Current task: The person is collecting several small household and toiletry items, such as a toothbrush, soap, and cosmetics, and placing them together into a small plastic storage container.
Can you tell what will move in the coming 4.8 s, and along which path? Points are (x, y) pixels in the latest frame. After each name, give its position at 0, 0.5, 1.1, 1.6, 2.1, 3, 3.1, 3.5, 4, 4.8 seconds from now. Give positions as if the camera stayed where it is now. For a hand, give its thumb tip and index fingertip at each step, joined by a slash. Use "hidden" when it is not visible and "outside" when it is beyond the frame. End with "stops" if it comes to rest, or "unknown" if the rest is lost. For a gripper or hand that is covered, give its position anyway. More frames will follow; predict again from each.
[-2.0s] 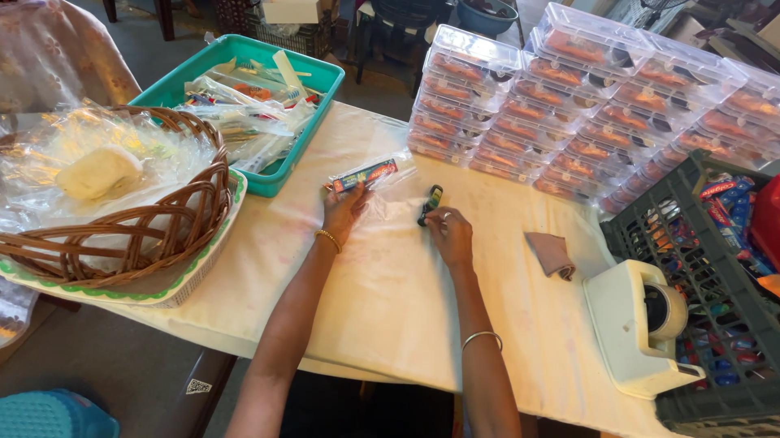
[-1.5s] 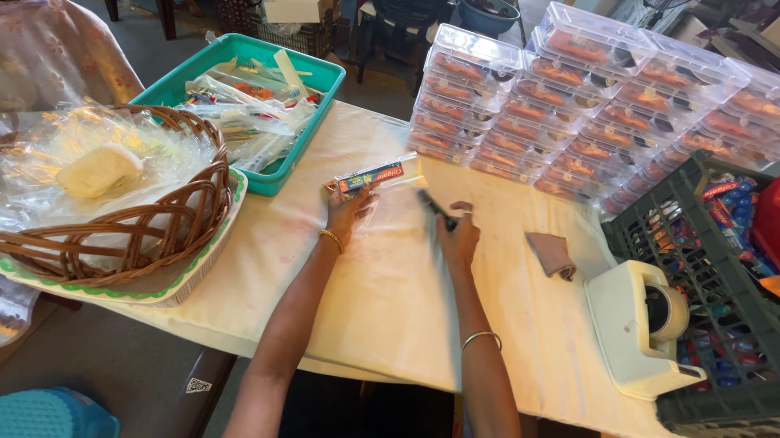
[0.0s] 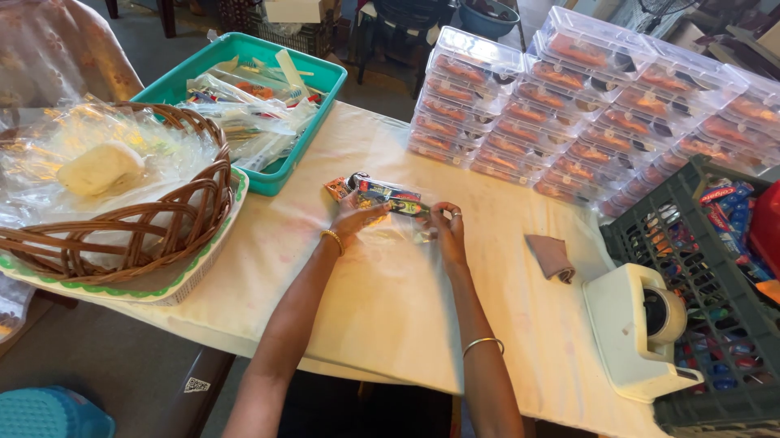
clear plastic pouch with toothpaste tube: (390, 203) (393, 207) (394, 205) (394, 204) (371, 167) (357, 176) (371, 177) (389, 197) (393, 210) (392, 215)
small dark green bottle: (397, 206) (391, 205) (390, 205) (387, 204) (368, 174) (358, 185) (369, 188) (381, 199) (385, 209) (385, 213)
small orange packet: (338, 189) (338, 189) (338, 189) (338, 189) hidden hidden hidden (465, 207) (441, 221) (413, 238)
left hand: (385, 207)/(381, 192) (391, 211)/(386, 198) (390, 210)/(386, 198) (392, 211)/(388, 199) (369, 187)/(365, 177) (355, 189)/(353, 177) (364, 193)/(362, 183) (380, 204)/(379, 193) (388, 215)/(383, 201) (382, 216)/(358, 177)
right hand: (435, 207)/(437, 207) (420, 214)/(431, 209) (423, 214)/(429, 211) (423, 217)/(426, 207) (446, 208)/(451, 205) (396, 216)/(399, 209) (422, 226)/(428, 223) (465, 220)/(481, 209) (449, 226)/(453, 211) (433, 241)/(431, 220)

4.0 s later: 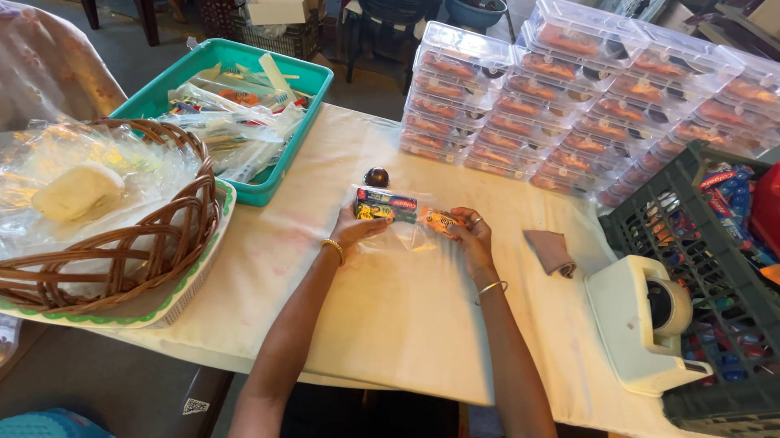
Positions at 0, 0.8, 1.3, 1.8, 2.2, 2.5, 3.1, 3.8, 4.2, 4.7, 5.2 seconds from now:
clear plastic pouch with toothpaste tube: (392, 213) (392, 218) (392, 220) (391, 221) (388, 220) (384, 216) (382, 215) (376, 213) (377, 213) (417, 226) (428, 228)
small dark green bottle: (384, 213) (384, 217) (384, 216) (387, 218) (383, 215) (381, 212) (377, 210) (374, 209) (379, 212) (404, 219) (434, 228)
small orange packet: (441, 223) (414, 241) (395, 240) (394, 241) (383, 237) (378, 229) (370, 227) (356, 222) (357, 224) (382, 229) (410, 234)
left hand: (387, 219)/(381, 205) (381, 220)/(354, 181) (373, 213)/(361, 191) (366, 204)/(357, 188) (352, 200)/(351, 186) (350, 199)/(350, 187) (345, 203)/(353, 187) (411, 279)/(417, 228) (397, 261)/(405, 252) (427, 246)/(437, 235) (396, 198)/(396, 196)
right hand: (450, 226)/(453, 211) (434, 243)/(431, 221) (423, 248)/(428, 228) (434, 240)/(433, 232) (418, 254)/(399, 247) (419, 251)/(411, 243) (410, 253)/(410, 254) (453, 231)/(457, 205) (451, 231)/(458, 205) (435, 241)/(433, 218) (455, 219)/(464, 203)

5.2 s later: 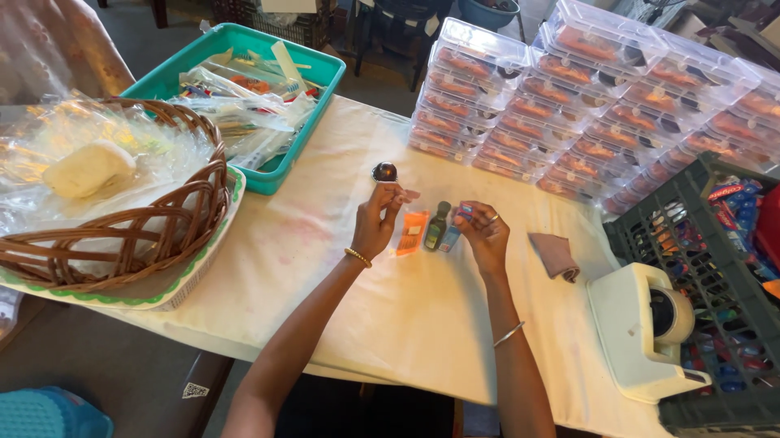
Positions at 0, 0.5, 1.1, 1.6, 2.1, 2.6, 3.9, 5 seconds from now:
clear plastic pouch with toothpaste tube: (430, 227) (426, 227) (388, 215) (389, 217) (410, 219) (422, 221) stops
small dark green bottle: (436, 227) (430, 228) (390, 216) (391, 218) (413, 222) stops
small orange packet: (412, 232) (406, 235) (377, 209) (379, 210) (389, 218) (401, 224) stops
left hand: (400, 196)/(400, 193) (399, 196)/(399, 195) (371, 176)/(371, 176) (374, 177)/(374, 177) (382, 182)/(382, 182) (403, 202)/(401, 197) (388, 192)/(393, 191) (394, 197)/(387, 176)
right hand: (458, 219)/(467, 204) (467, 212)/(468, 200) (457, 220)/(463, 197) (411, 236)/(414, 220) (454, 214)/(459, 210) (468, 211)/(472, 208) (460, 219)/(456, 216) (463, 220)/(459, 215)

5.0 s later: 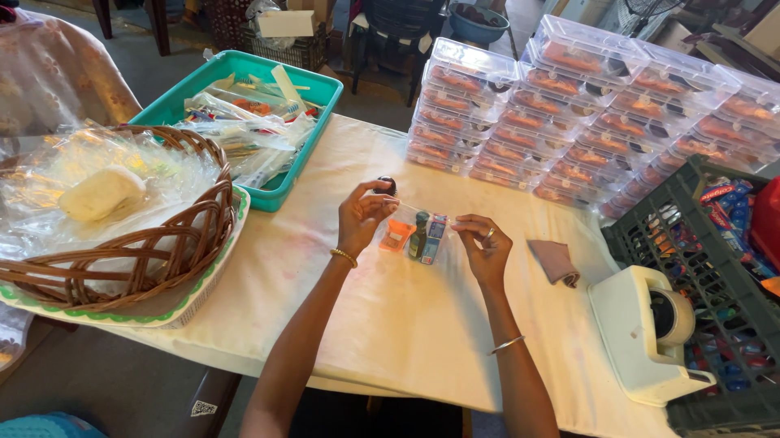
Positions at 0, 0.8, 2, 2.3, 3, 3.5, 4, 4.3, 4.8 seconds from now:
clear plastic pouch with toothpaste tube: (416, 232) (430, 216) (425, 226) stops
small dark green bottle: (418, 235) (433, 214) (430, 225) stops
small orange packet: (396, 235) hidden (410, 225) stops
clear plastic box with hinged lid: hidden hidden hidden hidden hidden hidden hidden (560, 199) (422, 212)
left hand: (393, 208)/(386, 188) (399, 218)/(407, 213) (396, 248)/(402, 245) (403, 252)/(400, 250) (420, 255)/(421, 248) (392, 250)/(392, 245) (404, 234)/(401, 222) (414, 242)/(406, 214) (408, 242)/(371, 177)
right hand: (460, 228)/(457, 224) (465, 223)/(466, 221) (463, 256)/(463, 255) (477, 313)/(472, 300) outside outside outside (541, 240)/(551, 221) (421, 239)/(416, 219)

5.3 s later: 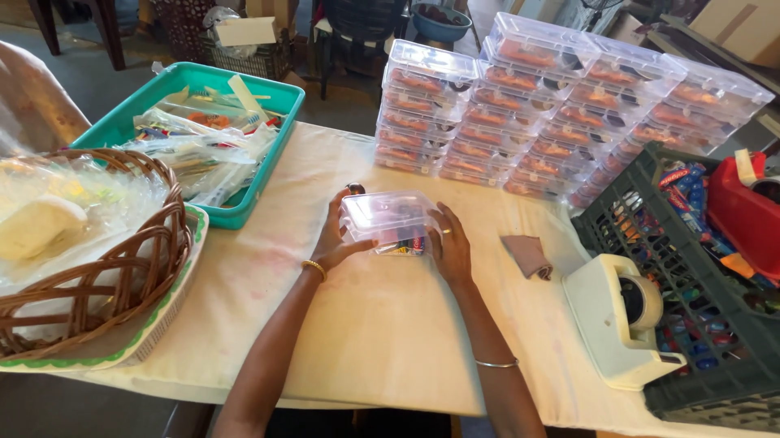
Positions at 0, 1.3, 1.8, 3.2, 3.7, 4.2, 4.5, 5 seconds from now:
clear plastic pouch with toothpaste tube: (399, 241) (399, 241) (399, 241) (399, 241) (399, 241) (399, 224) (417, 227) (422, 225)
small dark green bottle: (406, 228) (406, 228) (406, 228) (406, 228) (406, 228) (403, 223) (420, 223) (425, 222)
small orange packet: (387, 228) (387, 228) (387, 228) (387, 228) (387, 228) (386, 227) (404, 229) (410, 233)
clear plastic box with hinged lid: (388, 220) (421, 243) (432, 241) (402, 242) (349, 199) (354, 203) (356, 202) (363, 213)
left hand: (375, 244)/(348, 192) (385, 279)/(397, 214) (391, 253)/(418, 234) (374, 227)/(380, 219) (305, 199)/(316, 192) (311, 201)/(324, 198) (310, 201)/(324, 198) (327, 202)/(338, 200)
right hand: (427, 228)/(432, 209) (480, 214)/(477, 210) (491, 212)/(477, 212) (477, 211)/(459, 207) (419, 244)/(436, 261) (429, 241)/(435, 237) (452, 237)/(454, 233) (446, 231)/(473, 228)

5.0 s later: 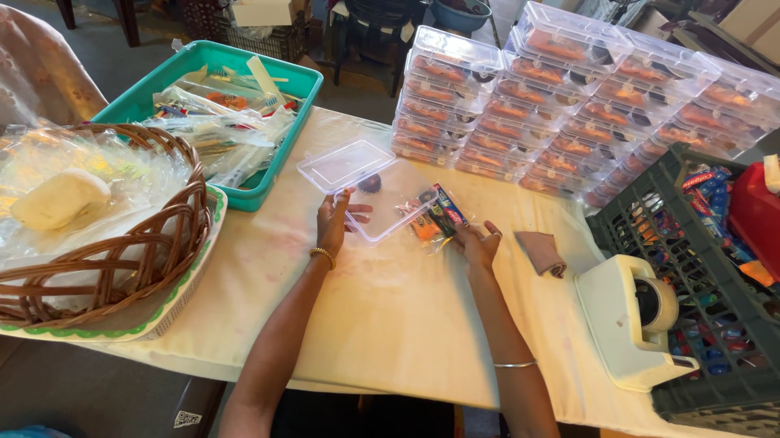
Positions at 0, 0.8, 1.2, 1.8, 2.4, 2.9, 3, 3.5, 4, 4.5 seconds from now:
clear plastic pouch with toothpaste tube: (435, 217) (499, 195) (427, 232) (417, 236) (416, 235) (411, 237) (412, 236) (416, 244) stops
small dark green bottle: (438, 214) (505, 195) (427, 227) (419, 233) (418, 233) (412, 238) (414, 238) (419, 245) stops
small orange packet: (422, 224) (485, 201) (425, 249) (412, 253) (414, 252) (406, 251) (407, 250) (411, 257) stops
clear plastic box with hinged lid: (380, 201) (417, 235) stops
left hand: (343, 188)/(353, 187) (391, 226)/(364, 191) (389, 229)/(381, 198) (396, 231)/(393, 202) (399, 244)/(402, 227) (396, 245)/(399, 229) (398, 248)/(400, 228) (392, 238)/(394, 237) (397, 235)/(397, 231) (388, 249)/(395, 233)
right hand: (459, 223)/(485, 222) (533, 213)/(539, 209) (464, 215)/(466, 208) (445, 225)/(459, 216) (432, 238)/(447, 216) (428, 259)/(430, 230) (429, 260)/(430, 229) (431, 267)/(429, 226) (433, 269)/(431, 225) (432, 263)/(430, 233)

